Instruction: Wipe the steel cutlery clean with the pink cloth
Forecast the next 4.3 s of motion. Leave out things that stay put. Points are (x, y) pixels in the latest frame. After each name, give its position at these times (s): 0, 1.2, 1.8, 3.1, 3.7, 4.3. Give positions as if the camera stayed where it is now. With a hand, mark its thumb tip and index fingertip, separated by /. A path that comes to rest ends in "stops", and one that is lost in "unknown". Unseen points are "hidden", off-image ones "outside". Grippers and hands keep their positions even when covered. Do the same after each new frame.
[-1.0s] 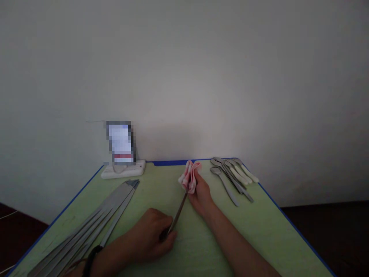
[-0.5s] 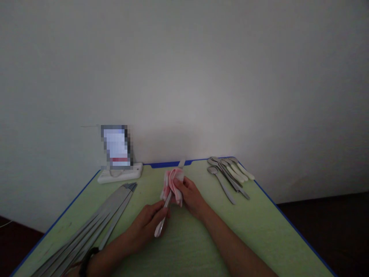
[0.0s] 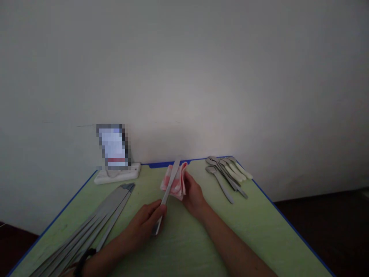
steel table knife: (167, 193) (181, 193) (179, 191) (177, 181) stops
pink and white cloth: (175, 181) (179, 182) (178, 180) (173, 186) (170, 186) (168, 190)
left hand: (167, 204)/(161, 220) (173, 228)/(175, 225) (174, 229)/(185, 222) (167, 205)/(167, 193) (169, 212)/(166, 197) (167, 206)/(166, 201)
right hand: (184, 168)/(174, 170) (181, 170)/(177, 176) (182, 171)/(177, 172) (179, 182)/(174, 180) (167, 187)/(168, 176) (165, 192)/(166, 188)

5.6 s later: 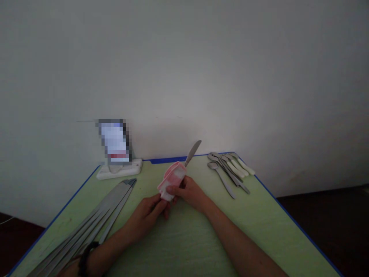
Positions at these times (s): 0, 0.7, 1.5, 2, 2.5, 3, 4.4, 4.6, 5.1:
steel table knife: (180, 176) (179, 178) (178, 186) (176, 186) (175, 188) stops
pink and white cloth: (172, 180) (174, 181) (178, 175) (177, 176) (176, 176) (175, 178) (176, 177) (174, 180) (174, 179)
left hand: (168, 198)/(168, 213) (170, 202)/(167, 219) (171, 204)/(166, 221) (171, 206)/(166, 225) (172, 207)/(166, 225) (171, 204)/(165, 221) (171, 204)/(166, 221) (171, 204)/(167, 220) (170, 201)/(166, 217)
right hand: (167, 188)/(168, 187) (173, 176)/(171, 187) (179, 169)/(177, 175) (177, 171)/(175, 177) (177, 172)/(175, 178) (174, 174)/(172, 180) (177, 171)/(173, 177) (174, 175)/(172, 181) (174, 173)/(172, 178)

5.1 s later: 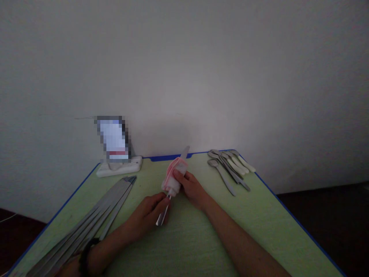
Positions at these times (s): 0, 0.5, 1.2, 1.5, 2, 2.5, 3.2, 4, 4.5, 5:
steel table knife: (173, 186) (174, 188) (172, 191) (170, 191) (170, 192) (170, 190) (168, 194) (171, 195) (170, 196) (174, 195)
pink and white cloth: (174, 176) (177, 173) (176, 174) (174, 175) (173, 177) (174, 176) (176, 174) (181, 172) (180, 173) (192, 169)
left hand: (170, 198)/(166, 214) (171, 198)/(167, 217) (169, 194)/(166, 219) (164, 192)/(166, 221) (163, 192)/(167, 219) (165, 192)/(167, 221) (168, 196)/(164, 223) (172, 204)/(165, 222) (171, 203)/(165, 223) (169, 200)/(162, 229)
right hand: (174, 170)/(172, 175) (177, 168)/(173, 174) (176, 169)/(174, 175) (175, 173)/(172, 176) (173, 175)/(170, 178) (174, 174)/(171, 177) (176, 169)/(173, 174) (180, 166)/(178, 172) (180, 167)/(177, 176) (194, 162)/(191, 164)

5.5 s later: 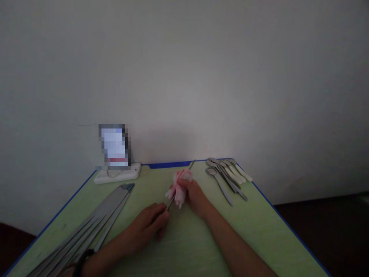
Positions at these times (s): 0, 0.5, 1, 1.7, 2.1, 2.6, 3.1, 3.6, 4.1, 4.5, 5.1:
steel table knife: (173, 200) (172, 196) (175, 199) (178, 199) (173, 193) (180, 200) (175, 185) (177, 186) (176, 185) (175, 186) (178, 188)
pink and white cloth: (179, 187) (182, 182) (184, 182) (185, 181) (174, 188) (189, 176) (175, 188) (179, 185) (176, 187) (174, 184) (174, 189)
left hand: (170, 212)/(163, 231) (168, 214)/(163, 220) (169, 210)/(162, 233) (171, 237)/(175, 224) (172, 226)/(167, 227) (172, 236)/(167, 237) (169, 212)/(167, 223) (168, 208)/(167, 226) (170, 214)/(161, 233) (170, 213)/(162, 231) (169, 213)/(162, 230)
right hand: (178, 180)/(175, 184) (182, 174)/(179, 176) (188, 169)/(180, 174) (191, 169)/(184, 168) (174, 181)/(171, 189) (196, 165)/(188, 170) (174, 182)/(175, 187) (178, 178)/(176, 183) (174, 179)/(174, 186) (176, 186)/(172, 183) (171, 193)/(171, 192)

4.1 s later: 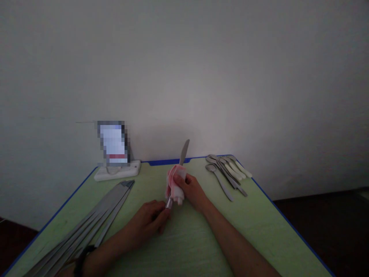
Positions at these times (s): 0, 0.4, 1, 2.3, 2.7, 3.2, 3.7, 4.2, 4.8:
pink and white cloth: (176, 183) (173, 180) (173, 185) (171, 187) stops
left hand: (170, 209)/(162, 229) (170, 208)/(163, 226) (169, 208)/(162, 225) (168, 208)/(162, 226) (167, 203)/(165, 222) (167, 203)/(165, 220) (166, 207)/(160, 225) (163, 209)/(161, 223) (167, 206)/(160, 222)
right hand: (174, 176)/(174, 182) (176, 183)/(172, 179) (170, 189)/(171, 188) (168, 190)/(168, 188) stops

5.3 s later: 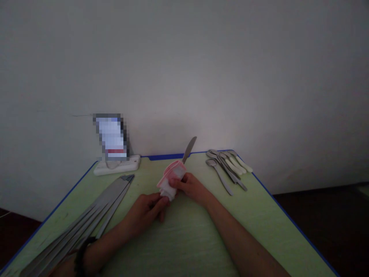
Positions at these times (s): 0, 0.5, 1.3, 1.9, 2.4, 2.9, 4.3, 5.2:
steel table knife: (176, 176) (175, 183) (183, 190) (172, 184) (183, 190) (176, 184) stops
pink and white cloth: (171, 179) (179, 169) (199, 163) (174, 174) (202, 162) (188, 167) (196, 162) (195, 163)
left hand: (168, 198)/(163, 215) (168, 204)/(164, 220) (170, 215)/(165, 226) (167, 198)/(165, 209) (169, 212)/(170, 218) (166, 198)/(170, 202) (162, 193)/(170, 182) (162, 199)/(171, 185)
right hand: (169, 182)/(169, 187) (180, 165)/(177, 172) (201, 155)/(196, 161) (172, 170)/(174, 184) (204, 154)/(200, 160) (189, 163)/(187, 170) (203, 156)/(199, 153) (201, 157)/(195, 155)

